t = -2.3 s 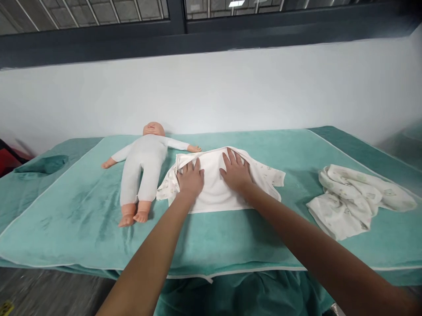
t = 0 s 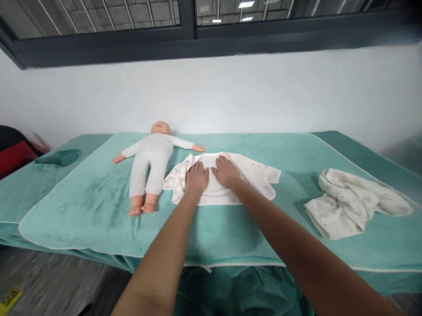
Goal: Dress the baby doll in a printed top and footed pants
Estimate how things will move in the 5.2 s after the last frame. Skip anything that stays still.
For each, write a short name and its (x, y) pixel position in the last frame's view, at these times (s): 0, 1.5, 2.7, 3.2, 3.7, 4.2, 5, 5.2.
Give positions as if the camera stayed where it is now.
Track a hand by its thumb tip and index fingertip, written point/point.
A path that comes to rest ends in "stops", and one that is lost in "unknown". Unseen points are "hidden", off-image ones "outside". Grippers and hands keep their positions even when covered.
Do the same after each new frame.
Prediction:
left hand: (207, 169)/(202, 163) (188, 213)/(192, 213) (182, 211)/(188, 209) (182, 214)/(188, 211) stops
right hand: (213, 168)/(218, 159) (234, 202)/(237, 207) (191, 181)/(191, 177) (189, 193)/(186, 183) (208, 181)/(209, 170) (219, 168)/(221, 162) (218, 182)/(223, 170) (220, 188)/(224, 175)

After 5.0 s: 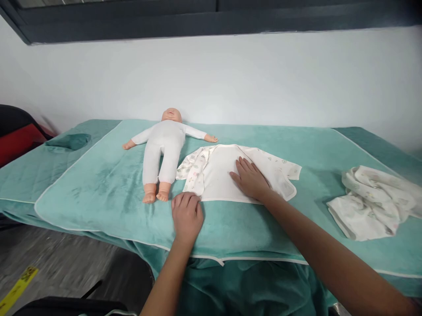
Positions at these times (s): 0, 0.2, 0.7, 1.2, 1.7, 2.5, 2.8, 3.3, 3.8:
baby doll: (166, 141) (166, 141) (166, 141) (166, 141) (166, 141) (166, 141) (167, 146) (168, 145) (219, 156)
left hand: (196, 201)/(201, 202) (196, 202)/(202, 202) (196, 202)/(201, 203) (196, 203)/(201, 203) (194, 203)/(199, 204) (144, 181)/(139, 170) unknown
right hand: (232, 173)/(237, 161) (234, 180)/(238, 167) (239, 192)/(242, 175) (242, 204)/(245, 184) (215, 185)/(215, 172) (186, 150)/(186, 148) (170, 125)/(177, 132) (165, 116)/(176, 125) (213, 120)/(219, 131)

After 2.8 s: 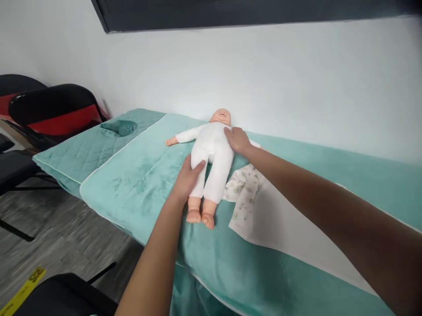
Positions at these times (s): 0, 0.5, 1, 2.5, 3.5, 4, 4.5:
white printed baby top: (287, 219) (287, 219) (287, 219) (266, 208) (269, 206) (265, 184) (254, 185)
baby doll: (213, 149) (218, 149) (300, 186) (331, 221) (318, 216) (324, 216) (337, 217)
right hand: (224, 127)/(227, 135) (222, 115)/(228, 128) (298, 132)/(292, 147) (267, 174)/(268, 172) (261, 174)/(265, 171) (281, 174)/(276, 175) (362, 186)/(363, 209)

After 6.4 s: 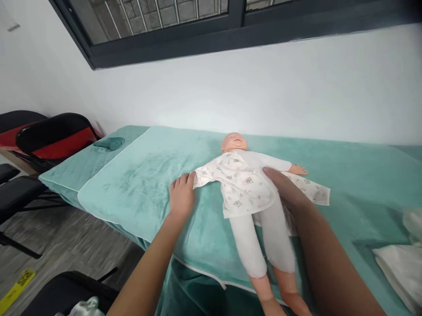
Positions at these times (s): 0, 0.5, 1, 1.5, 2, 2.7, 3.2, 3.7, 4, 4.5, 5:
white printed baby top: (245, 186) (237, 183) (232, 182) (232, 180) (228, 174) (225, 185) (225, 185) (253, 198) (255, 196) (255, 191) (237, 182)
baby doll: (252, 195) (242, 192) (237, 190) (236, 190) (235, 190) (234, 190) (234, 183) (230, 180) (226, 181) (230, 183) (232, 187)
left hand: (189, 187)/(194, 174) (186, 180)/(188, 171) (173, 176)/(180, 166) (242, 176)/(231, 169) (240, 202)/(249, 192) (202, 226)/(207, 230) (266, 165)/(282, 151) (257, 159)/(266, 161) (256, 161)/(259, 161) (268, 163)/(269, 157) (233, 154)/(241, 154)
right hand: (263, 169)/(256, 168) (255, 171)/(252, 168) (255, 173)/(252, 174) (253, 175)/(250, 174) (253, 176)/(251, 175) (253, 175)/(251, 174) (251, 186)/(242, 175) (275, 174)/(278, 176) (290, 162)/(291, 173) (284, 164)/(281, 161) (280, 197)/(262, 175)

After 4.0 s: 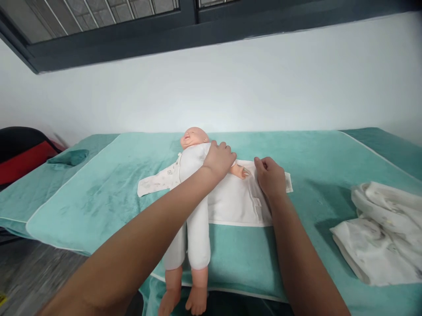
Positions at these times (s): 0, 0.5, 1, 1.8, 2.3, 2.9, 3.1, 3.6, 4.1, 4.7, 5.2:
white printed baby top: (231, 197) (231, 191) (209, 186) (196, 190) (191, 168) (185, 172) (182, 174) (172, 176) (164, 177) (172, 177) (172, 177)
baby doll: (194, 189) (201, 189) (197, 195) (200, 195) (203, 175) stops
white printed footed pants: (382, 233) (382, 233) (382, 233) (382, 233) (382, 233) (382, 233) (382, 233) (382, 233) (382, 233) (390, 238) (289, 218)
left hand: (226, 163)/(229, 161) (238, 163)/(240, 156) (201, 158)/(209, 158) (175, 199)/(180, 190) (186, 174)/(185, 165) (177, 177)/(183, 175) (180, 179)/(182, 175) (174, 177)/(176, 172) (171, 175)/(171, 172) unknown
right hand: (257, 159)/(259, 170) (248, 163)/(248, 160) (243, 199)/(226, 178) (231, 187)/(235, 194) (222, 178)/(227, 172) (219, 189)/(219, 174) (214, 184)/(214, 181) (195, 167)/(202, 174) (199, 170)/(205, 177) (341, 204)/(361, 193) (292, 198)/(289, 186)

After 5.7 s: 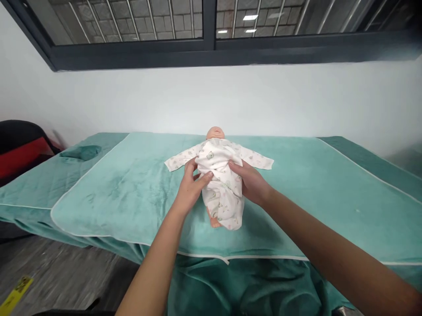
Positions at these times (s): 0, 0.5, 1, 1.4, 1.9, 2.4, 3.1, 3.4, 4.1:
white printed footed pants: (222, 186) (222, 189) hidden (241, 227) (228, 241) hidden (241, 219) (224, 225) (231, 233)
left hand: (213, 173)/(205, 159) (201, 153)/(197, 150) (224, 182)/(219, 174) (223, 156)/(221, 153) (226, 167)/(223, 162) (221, 203)/(224, 171) (223, 219)/(227, 198) (219, 197)/(218, 188) (228, 212)/(231, 209)
right hand: (227, 161)/(217, 157) (240, 164)/(239, 160) (238, 123)/(248, 131) (228, 187)/(221, 179) (239, 208)/(220, 197) (224, 162)/(215, 156) (235, 168)/(218, 167) (225, 226)/(210, 216) (238, 223)/(233, 217)

